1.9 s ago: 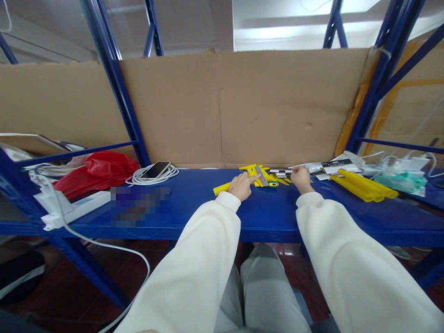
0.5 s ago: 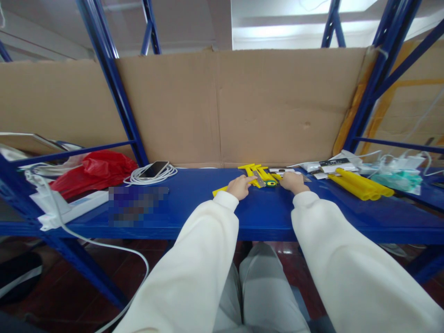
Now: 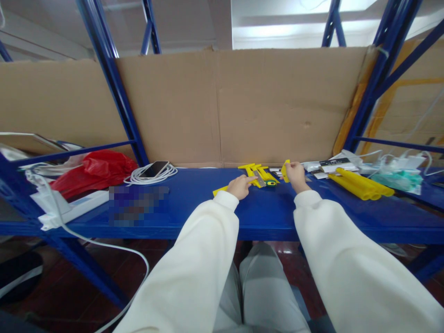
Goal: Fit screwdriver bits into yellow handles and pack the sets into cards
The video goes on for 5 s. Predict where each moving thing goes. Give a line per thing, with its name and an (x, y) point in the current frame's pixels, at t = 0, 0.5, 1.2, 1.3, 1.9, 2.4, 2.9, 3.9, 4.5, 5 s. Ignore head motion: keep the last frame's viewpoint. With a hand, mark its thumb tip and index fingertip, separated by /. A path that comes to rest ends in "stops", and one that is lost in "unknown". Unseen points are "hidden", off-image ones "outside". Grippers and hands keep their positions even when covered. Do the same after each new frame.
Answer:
yellow plastic cover plate: (285, 171) (276, 173) (267, 172) (266, 172) (265, 173) (261, 176) (257, 179) (257, 178) (259, 182) (259, 183)
right hand: (284, 164)/(282, 166) (270, 170)/(271, 168) (265, 169)/(271, 172) (263, 169)/(272, 172) (261, 170)/(270, 173) (256, 172)/(268, 176) (252, 175)/(263, 177) (258, 169)/(266, 168) (292, 178)/(292, 177) (291, 177)/(289, 173)

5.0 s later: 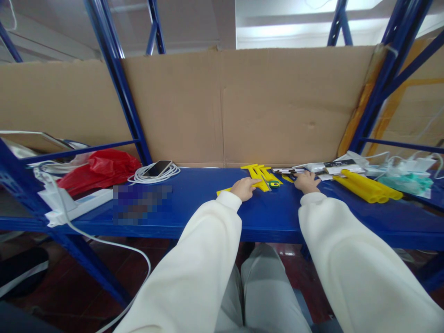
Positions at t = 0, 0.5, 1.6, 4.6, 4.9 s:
right hand: (294, 178)/(292, 174) (292, 177)/(291, 174) (295, 180)/(297, 176) (293, 182)/(291, 182) (293, 183)/(291, 184)

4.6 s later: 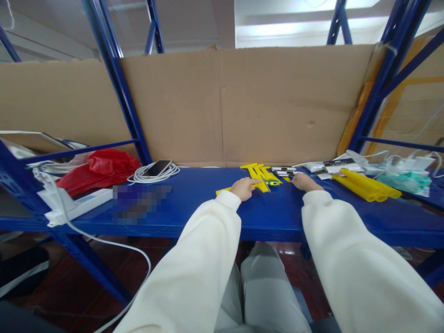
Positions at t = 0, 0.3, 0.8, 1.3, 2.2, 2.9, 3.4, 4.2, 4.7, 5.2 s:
yellow plastic cover plate: (262, 185) (262, 186) (265, 189) (267, 189) (266, 189) (266, 189) (260, 179) (258, 178) stops
left hand: (253, 187)/(260, 181) (253, 188)/(259, 182) (255, 190)/(264, 184) (257, 190)/(265, 185) (257, 189)/(265, 184) (256, 189)/(265, 184) (252, 183)/(259, 175) (251, 182)/(254, 173) stops
right hand: (292, 181)/(290, 181) (292, 182)/(291, 183) (271, 171)/(273, 176) (263, 176)/(263, 180) (263, 176)/(263, 179) (263, 176)/(264, 177) (257, 176)/(260, 176) (254, 176)/(260, 180) (300, 177)/(297, 176) (298, 179)/(296, 176)

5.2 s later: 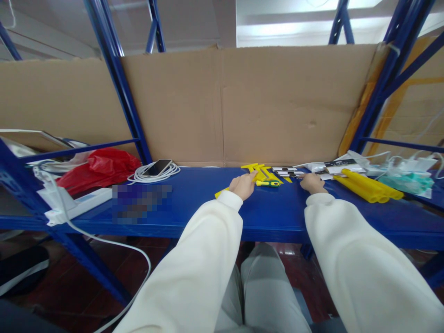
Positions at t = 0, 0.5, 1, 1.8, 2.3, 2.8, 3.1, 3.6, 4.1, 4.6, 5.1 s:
yellow T-shaped scraper handle: (239, 186) (239, 186) (239, 185) (244, 178) (244, 180) (244, 180) (242, 180) (234, 183) (232, 186) stops
yellow plastic cover plate: (257, 175) (257, 175) (258, 175) (251, 164) (251, 164) (251, 164) (250, 165) (237, 167) (233, 173) stops
green and yellow screwdriver: (266, 183) (266, 183) (266, 183) (266, 183) (266, 183) (266, 183) (266, 183) (265, 182) (263, 175) (264, 169) (263, 170)
left hand: (252, 182)/(256, 171) (252, 183)/(256, 171) (254, 183)/(258, 173) (254, 173)/(253, 172) (256, 174)/(254, 174) (254, 174)/(254, 172) (252, 175)/(252, 172) (242, 175)/(240, 172) (238, 179)/(237, 176) (241, 180)/(237, 178) (241, 181)/(239, 179)
right hand: (298, 179)/(296, 176) (299, 178)/(297, 179) (295, 176)/(292, 176) (259, 166)/(260, 169) (257, 167)/(259, 170) (257, 167)/(259, 159) (255, 169)/(257, 161) (270, 185)/(272, 179) (266, 173)/(270, 171) (267, 164)/(271, 163) (266, 165)/(270, 163)

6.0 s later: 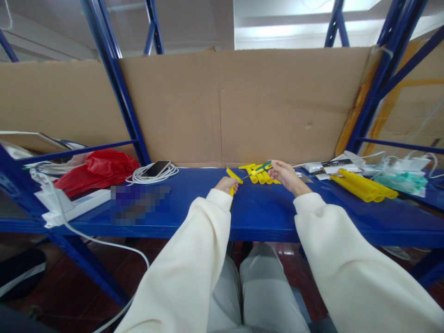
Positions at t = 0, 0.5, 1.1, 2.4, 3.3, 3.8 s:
left hand: (239, 183)/(240, 180) (241, 183)/(240, 180) (240, 183)/(242, 181) (239, 183)/(241, 182) (242, 175)/(240, 179) (242, 181)/(242, 181)

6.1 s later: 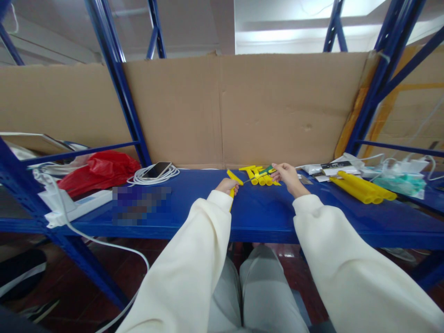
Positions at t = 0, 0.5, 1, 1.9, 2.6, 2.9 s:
yellow T-shaped scraper handle: (232, 190) (234, 189) (239, 184) (249, 176) stops
green and yellow screwdriver: (262, 174) (252, 188) stops
right hand: (270, 164)/(274, 169) (260, 187)/(263, 188) (294, 182)/(291, 181) (296, 181)/(290, 178) (288, 184)/(290, 181) (283, 179)/(282, 180)

